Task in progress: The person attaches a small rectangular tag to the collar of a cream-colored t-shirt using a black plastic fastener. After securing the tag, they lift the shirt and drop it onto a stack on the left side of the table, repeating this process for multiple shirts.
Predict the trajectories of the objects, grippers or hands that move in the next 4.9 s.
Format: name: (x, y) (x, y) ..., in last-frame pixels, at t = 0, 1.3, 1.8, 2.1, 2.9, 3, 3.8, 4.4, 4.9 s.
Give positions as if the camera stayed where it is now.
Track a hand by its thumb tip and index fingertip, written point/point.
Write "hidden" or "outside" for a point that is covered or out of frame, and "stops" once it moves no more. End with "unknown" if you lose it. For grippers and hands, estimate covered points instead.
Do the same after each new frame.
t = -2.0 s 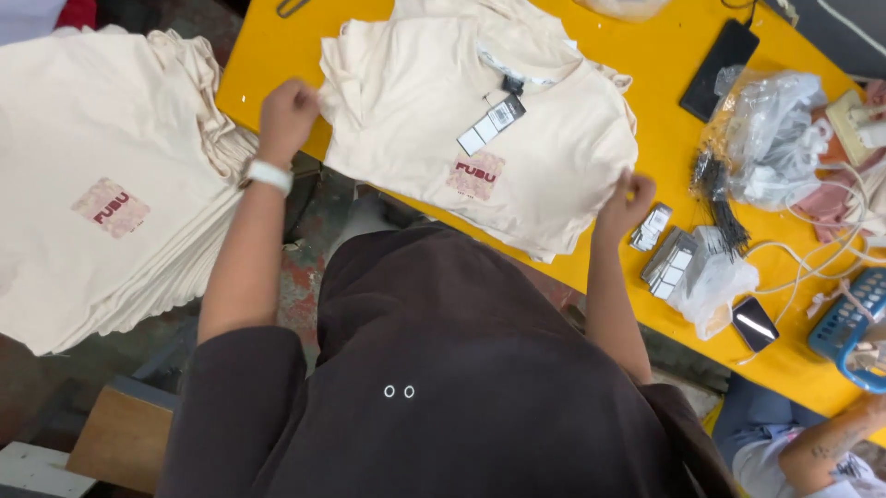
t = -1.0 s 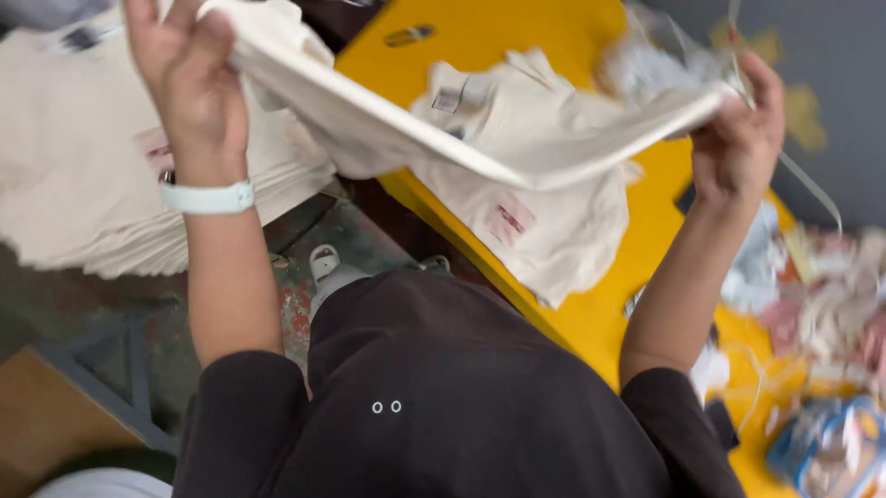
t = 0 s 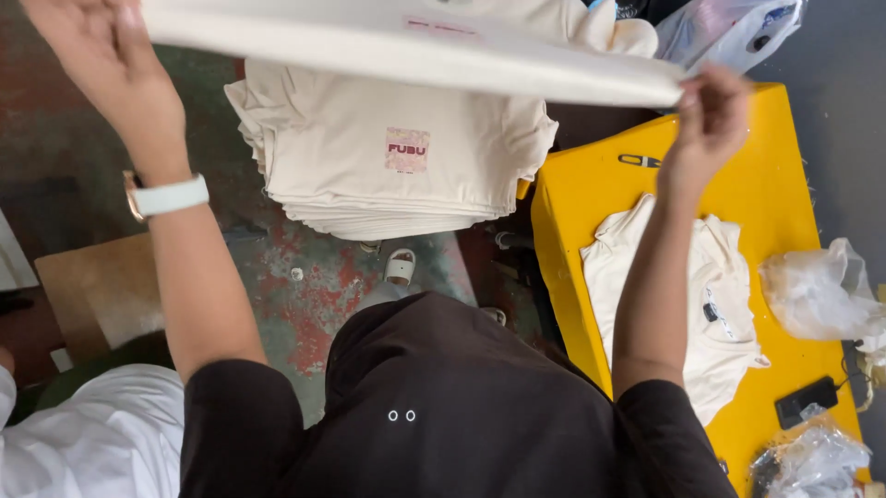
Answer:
cream FUBU t-shirt: (415, 41) (523, 170) stops
cream FUBU t-shirt: (685, 311) (628, 302) (642, 306) (632, 289) stops
black and white hang tag: hidden hidden hidden hidden outside outside (694, 467) (694, 443) (700, 444)
left hand: (126, 12)/outside (554, 283)/(565, 278) (671, 426)/(669, 423) (663, 443)/(659, 440) (683, 442)/(697, 440) (695, 448)/(702, 446) (707, 467)/(710, 468) (709, 443)/(709, 439) (716, 449)/(717, 447)
right hand: (690, 88)/(706, 72) (639, 409)/(647, 401) (696, 466)/(694, 467) (688, 462)/(688, 467) outside outside outside outside outside

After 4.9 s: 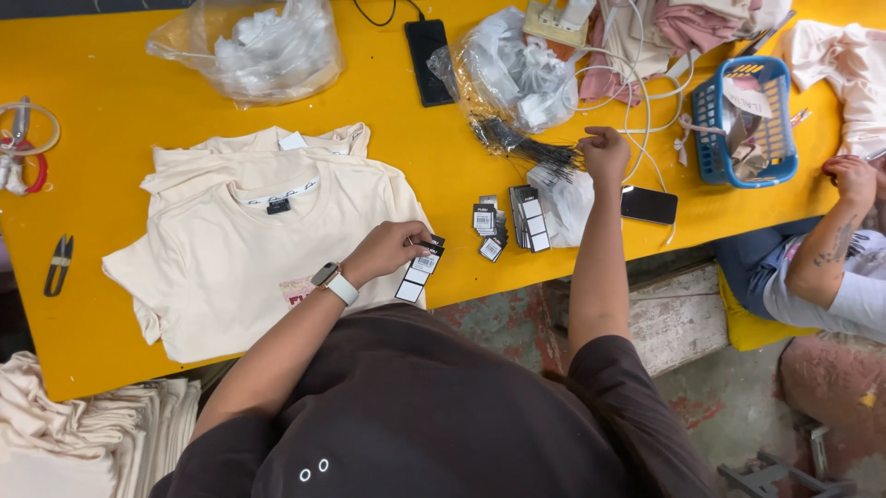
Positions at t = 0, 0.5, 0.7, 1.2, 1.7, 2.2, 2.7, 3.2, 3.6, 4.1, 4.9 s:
black and white hang tag: (419, 270) (416, 269) (417, 256) (385, 232) (362, 254) (339, 278) (310, 279) (288, 280) (281, 269) (286, 271) (294, 264)
black plastic fastener: hidden (597, 150) (613, 138) (518, 172) (379, 220) (349, 243) hidden hidden hidden hidden hidden
left hand: (427, 252)/(430, 244) (422, 251)/(426, 240) (421, 240)/(426, 215) (380, 210)/(378, 193) (360, 233)/(355, 217) (336, 255)/(328, 241) (305, 285)/(311, 277) (286, 262)/(280, 246) (278, 245)/(271, 235) (271, 224)/(272, 210) (282, 209)/(280, 211)
right hand: (581, 147)/(586, 129) (610, 124)/(611, 125) (628, 120)/(634, 112) (496, 142)/(495, 137) (379, 223)/(376, 215) (349, 246)/(343, 244) (325, 271)/(312, 266) (301, 201)/(311, 197) (305, 206)/(294, 196) (296, 206)/(275, 191) (294, 213)/(289, 193)

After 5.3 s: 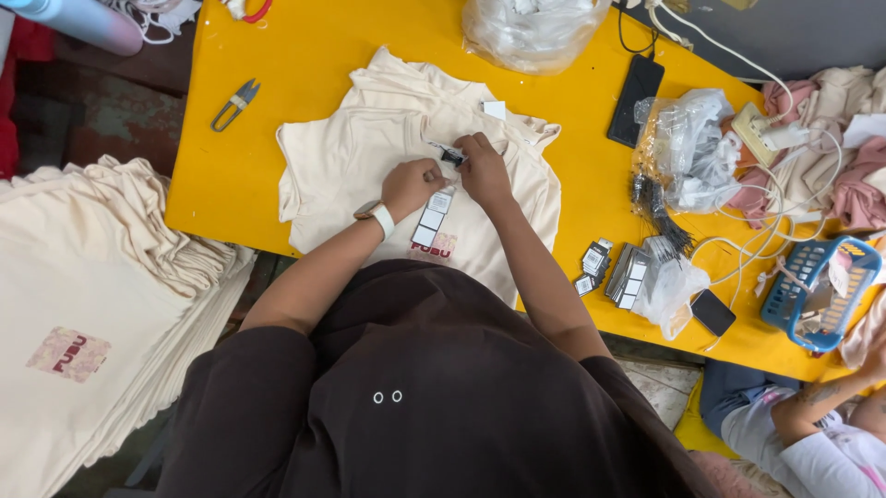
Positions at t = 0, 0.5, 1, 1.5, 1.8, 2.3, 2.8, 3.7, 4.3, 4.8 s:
cream FUBU t-shirt: (418, 201) (418, 197) (422, 199) (423, 201) (423, 201) (423, 201) (423, 201) (429, 206) (464, 174) (205, 421)
black and white hang tag: (433, 217) (437, 214) (445, 210) (444, 209) (443, 202) (442, 200) (441, 200) (447, 195) hidden hidden
black plastic fastener: (451, 170) (460, 220) (451, 194) (442, 167) (437, 151) (451, 158) (448, 162) (454, 163) hidden hidden
left hand: (446, 180)/(440, 179) (431, 204)/(443, 196) (465, 199)/(469, 194) (455, 193)/(454, 187) (444, 176)/(444, 170) (444, 161)/(446, 158) (446, 166)/(450, 163) (312, 238)/(300, 243) (269, 290)/(216, 259) outside
right hand: (461, 167)/(458, 148) (442, 158)/(445, 149) (451, 142)/(454, 140) (449, 162)/(452, 157) (435, 142)/(434, 135) (453, 157)/(448, 143) (451, 158)/(445, 156) (536, 265)/(545, 273) (622, 194)/(620, 158) (340, 275)/(296, 214)

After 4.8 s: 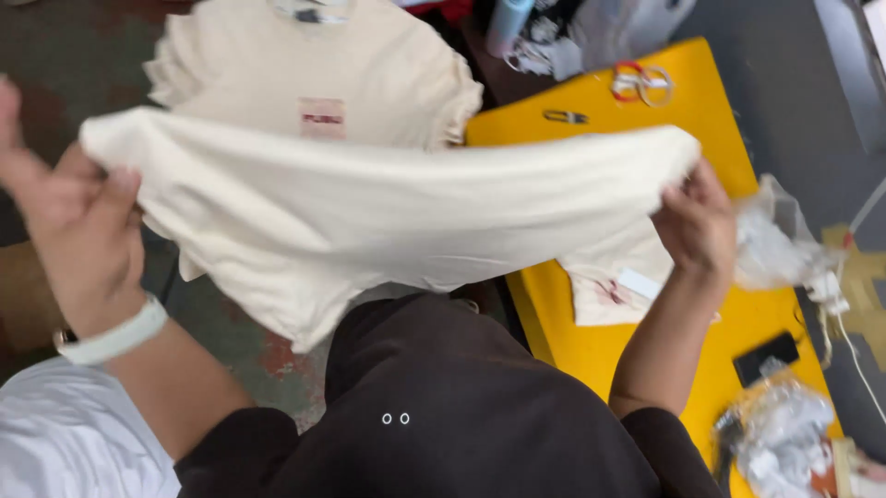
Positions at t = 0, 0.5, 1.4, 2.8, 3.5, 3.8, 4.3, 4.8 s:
cream FUBU t-shirt: (388, 208) outside (359, 79) stops
cream FUBU t-shirt: (616, 284) (616, 284) (646, 241) (598, 242) stops
black and white hang tag: hidden hidden hidden (668, 477) (668, 477) (668, 477) (664, 480) (649, 443)
left hand: (137, 166)/(9, 98) outside (540, 259)/(567, 231) (516, 203)/(518, 204) (619, 401)/(600, 395) (625, 394)/(622, 392) (618, 408)/(616, 407) (660, 430)/(660, 430)
right hand: (664, 192)/(669, 146) (538, 41)/(553, 22) (610, 303)/(611, 300) (635, 416)/(643, 408) (651, 418)/(645, 421) (676, 482)/(688, 495) (661, 479)/(671, 492) (668, 458)/(700, 459)

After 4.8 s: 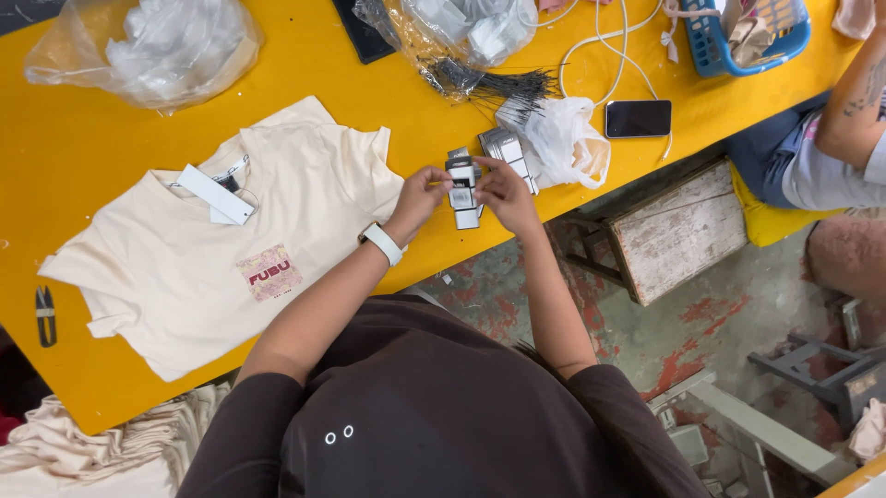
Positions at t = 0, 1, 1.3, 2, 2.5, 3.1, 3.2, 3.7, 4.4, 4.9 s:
cream FUBU t-shirt: (233, 238) (233, 238) (233, 238) (233, 238) (233, 238) (233, 238) (233, 238) (250, 231) (114, 284) outside
black and white hang tag: (464, 202) (324, 223) (277, 253) hidden hidden (342, 266) (385, 217) (396, 177) stops
left hand: (452, 183)/(453, 179) (309, 199)/(305, 192) (264, 232)/(257, 226) (237, 279)/(242, 270) (275, 273)/(277, 267) (342, 249)/(341, 233) (337, 244)/(326, 222) (174, 355)/(157, 361) outside outside
right hand: (475, 195)/(475, 158) (351, 190)/(345, 193) (288, 225)/(285, 232) (251, 262)/(237, 242) (295, 270)/(284, 264) (364, 243)/(362, 233) (404, 200)/(403, 191) (398, 228)/(418, 216) (226, 130)/(204, 76) (19, 461)/outside

